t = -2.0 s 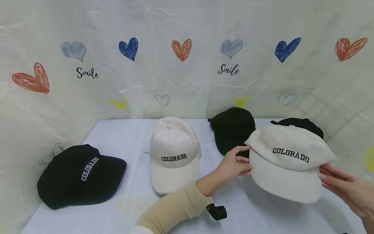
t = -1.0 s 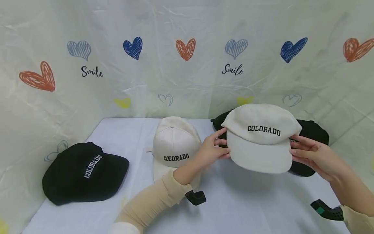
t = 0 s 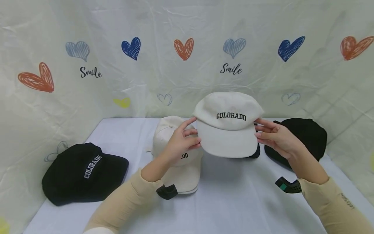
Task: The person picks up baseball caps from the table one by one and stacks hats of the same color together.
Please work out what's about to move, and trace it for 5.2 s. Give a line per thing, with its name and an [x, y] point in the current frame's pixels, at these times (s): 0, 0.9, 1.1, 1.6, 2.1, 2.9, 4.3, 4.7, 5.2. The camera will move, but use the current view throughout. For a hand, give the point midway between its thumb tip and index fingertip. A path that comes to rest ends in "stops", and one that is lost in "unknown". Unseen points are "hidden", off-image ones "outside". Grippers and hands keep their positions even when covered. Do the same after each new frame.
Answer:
white Colorado baseball cap: [228, 124] [192, 118] [186, 118] [177, 118] [173, 119] [174, 128] [176, 141] [176, 147] [176, 152]
left hand: [204, 129] [170, 124] [164, 124] [155, 124] [150, 125] [153, 134] [154, 149] [156, 155] [157, 160]
right hand: [262, 127] [223, 121] [216, 121] [207, 120] [201, 120] [203, 130] [205, 146] [206, 154] [204, 162]

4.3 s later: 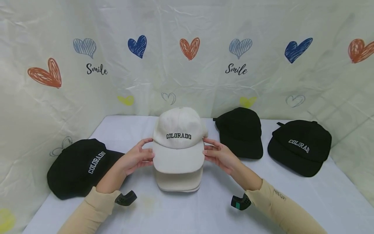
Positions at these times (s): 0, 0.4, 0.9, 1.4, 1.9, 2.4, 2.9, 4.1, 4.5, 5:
white Colorado baseball cap: [179, 140] [180, 146] [180, 150] stops
left hand: [158, 147] [159, 153] [161, 158] [161, 155] [162, 157] [162, 159] [162, 159] [161, 160] [156, 156] [154, 141]
right hand: [209, 146] [209, 154] [207, 161] [207, 159] [207, 162] [206, 166] [208, 165] [208, 164] [214, 162] [228, 151]

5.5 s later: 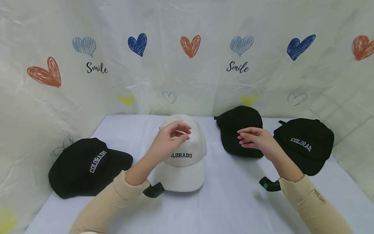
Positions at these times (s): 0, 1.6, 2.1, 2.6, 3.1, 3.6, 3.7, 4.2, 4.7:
plain black baseball cap: [239, 127] [239, 127] [243, 131] [243, 132] [244, 134] [246, 135] [247, 136] [250, 142] [251, 149]
left hand: [194, 134] [229, 134] [230, 138] [231, 139] [231, 141] [230, 142] [231, 143] [232, 148] [233, 155]
right hand: [245, 134] [271, 138] [270, 138] unknown

